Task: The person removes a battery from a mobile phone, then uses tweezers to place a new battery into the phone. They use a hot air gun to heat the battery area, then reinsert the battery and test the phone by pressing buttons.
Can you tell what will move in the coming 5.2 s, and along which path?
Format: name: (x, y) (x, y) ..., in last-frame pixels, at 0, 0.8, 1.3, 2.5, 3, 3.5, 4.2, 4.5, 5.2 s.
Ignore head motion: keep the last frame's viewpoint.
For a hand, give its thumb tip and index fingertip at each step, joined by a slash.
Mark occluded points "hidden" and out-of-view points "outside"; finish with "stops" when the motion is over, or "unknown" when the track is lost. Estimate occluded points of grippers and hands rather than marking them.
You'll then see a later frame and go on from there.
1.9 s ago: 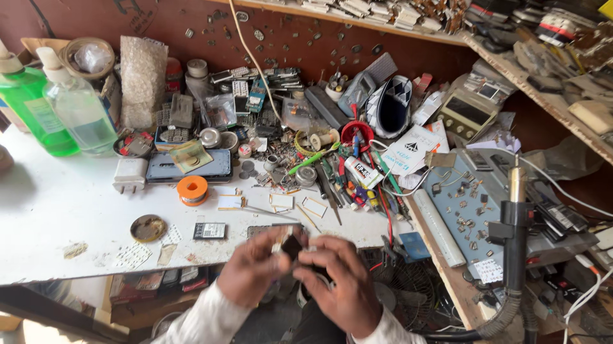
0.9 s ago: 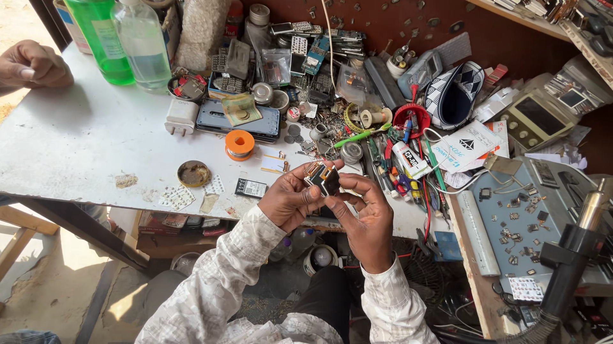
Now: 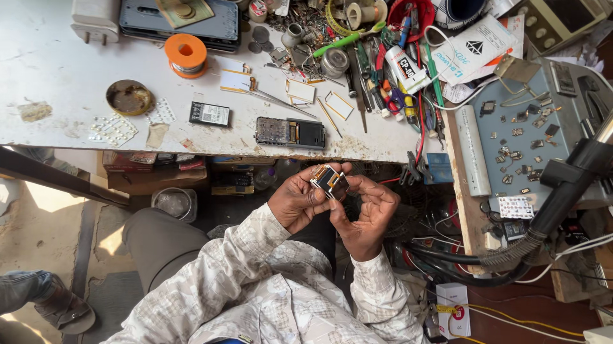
small LCD screen with white backing: hidden hidden hidden (387, 163) (384, 167) (391, 163) (412, 163) (399, 163) (419, 148)
small black LCD screen with ribbon: (335, 185) (387, 144) stops
stack of small LCD screens: (328, 181) (342, 180) (349, 183) (368, 164) (369, 166) (368, 165) (368, 164) (375, 165) (388, 153)
left hand: (327, 188)/(340, 162) (345, 189)/(354, 160) (350, 188)/(363, 159) (370, 179)/(375, 156) (371, 176)/(376, 159) (365, 169)/(378, 164) (362, 164)/(362, 151) (371, 164)/(370, 154) (381, 155)/(384, 145)
right hand: (332, 202)/(367, 184) (357, 190)/(381, 161) (354, 202)/(383, 172) (390, 184)/(412, 153) (392, 183)/(402, 157) (402, 174)/(402, 152) (431, 170)/(409, 154) (391, 178)/(433, 156) (385, 165)/(442, 134)

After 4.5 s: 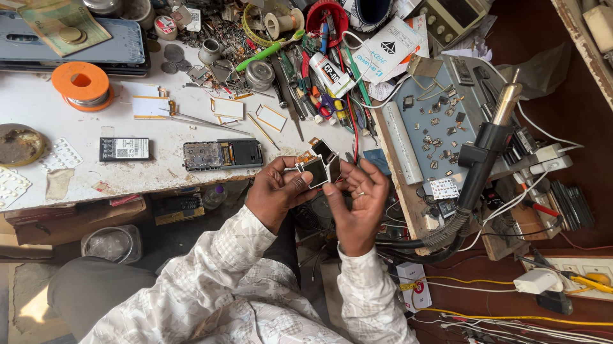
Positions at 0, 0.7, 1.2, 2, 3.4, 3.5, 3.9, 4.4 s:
small LCD screen with white backing: (333, 169) (350, 152) (361, 140) (312, 189) (270, 225) (270, 223) (270, 213) (271, 206)
stack of small LCD screens: (314, 172) (323, 160) (369, 138) (326, 145) stops
left hand: (308, 173)/(307, 163) (315, 164)/(318, 153) (294, 177)/(305, 167) (283, 205)/(286, 177) (257, 199)/(276, 204) (242, 197)/(268, 202) (219, 199)/(224, 221) (211, 201)/(219, 216)
right hand: (328, 186)/(362, 159) (320, 174)/(365, 138) (379, 144)/(366, 128) (326, 198)/(324, 167) (286, 218)/(269, 212) (289, 216)/(267, 210) (269, 232)/(280, 201) (271, 224)/(295, 195)

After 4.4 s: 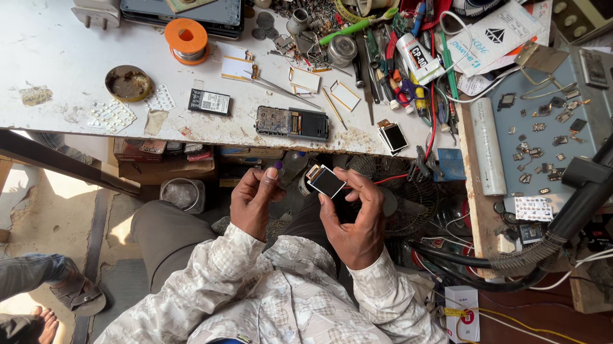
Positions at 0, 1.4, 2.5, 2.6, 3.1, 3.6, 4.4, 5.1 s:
opened black keypad phone: (292, 123) (292, 123) (248, 122) (249, 125) (276, 201) (278, 215) (273, 210) (270, 201)
small LCD screen with white backing: (327, 182) (341, 198) (334, 184) (334, 185) (329, 199) (330, 201) (280, 218) (285, 208)
left hand: (271, 165)/(276, 182) (278, 149)/(277, 125) (252, 138)/(218, 126) (251, 143)/(219, 129) (262, 205)/(227, 145) (271, 209)/(286, 182) (282, 227)/(289, 202) (287, 225)/(283, 224)
right hand: (323, 199)/(352, 174) (344, 210)/(346, 194) (328, 156)/(324, 141) (332, 158)/(329, 143) (333, 184)/(334, 167) (332, 190)/(335, 170) (282, 219)/(289, 208) (284, 205)/(288, 189)

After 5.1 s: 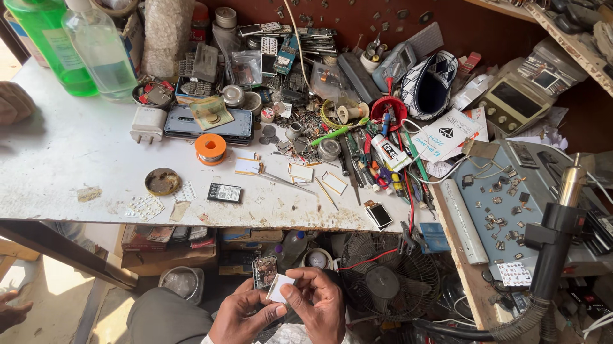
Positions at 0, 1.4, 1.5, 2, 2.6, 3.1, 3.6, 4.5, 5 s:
opened black keypad phone: (267, 285) (268, 293) (269, 292) (265, 287) (257, 286) (251, 283) (257, 285) stops
small LCD screen with white backing: (282, 289) (270, 281) (270, 280) (265, 273) (256, 271) (250, 268) (257, 272) stops
metal tweezers: (288, 183) (288, 183) (288, 183) (288, 183) (288, 183) (327, 195) (315, 276) (306, 272) (305, 270)
left hand: (284, 308)/(280, 307) (263, 296)/(259, 257) (264, 296)/(260, 256) (263, 292)/(257, 252) (253, 291)/(245, 250) (247, 290)/(238, 252) (253, 291)/(244, 253) (254, 287)/(246, 247) (239, 273)/(246, 244)
right hand: (281, 284)/(285, 269) (272, 282)/(274, 266) (271, 281)/(272, 265) (273, 277)/(275, 250) (268, 183)/(276, 169) (322, 206)/(330, 191) (298, 279)/(300, 270) (285, 273)/(291, 264) (283, 269)/(290, 262)

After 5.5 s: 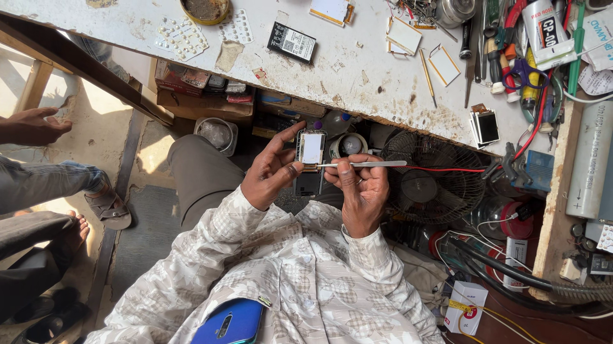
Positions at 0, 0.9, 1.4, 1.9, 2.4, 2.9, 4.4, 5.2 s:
left hand: (305, 162)/(306, 118) (310, 154)/(308, 118) (290, 135)/(308, 119) (305, 144)/(311, 115) (315, 153)/(311, 113) (311, 149)/(312, 116) (317, 161)/(314, 113) (309, 170)/(323, 137)

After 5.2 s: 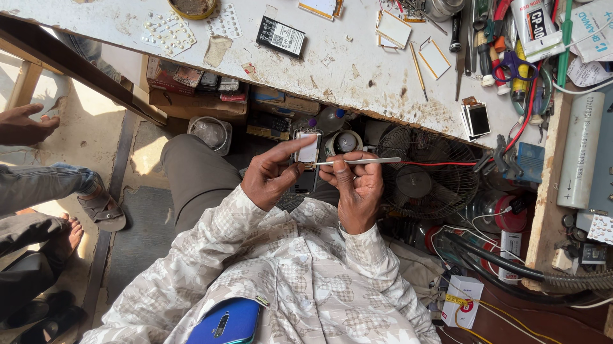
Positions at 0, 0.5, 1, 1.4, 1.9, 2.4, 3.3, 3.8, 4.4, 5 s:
opened black keypad phone: (305, 163) (362, 105) (399, 40) (400, 40) (404, 41) (401, 40) (401, 44) (403, 45) (403, 45) (408, 48)
small LCD screen with white backing: (306, 148) (373, 78) (415, 9) (418, 8) (421, 9) (419, 8) (419, 12) (421, 13) (421, 14) (427, 16)
metal tweezers: (356, 161) (431, 123) (481, 62) (485, 61) (489, 61) (493, 70) (484, 74) (485, 76) (491, 77) (491, 80)
left hand: (301, 166)/(315, 132) (349, 117)/(386, 91) (419, 29)/outside (427, 32)/outside (426, 28)/outside (424, 35)/outside (424, 36)/outside (430, 39)/outside (433, 34)/outside (451, 39)/outside
right hand: (339, 158)/(345, 150) (409, 111)/(420, 104) (470, 8)/outside (479, 4)/outside (484, 1)/outside (485, 14)/(492, 7) (467, 17)/(480, 9) (465, 20)/(476, 10) (474, 12)/outside (478, 12)/(487, 3)

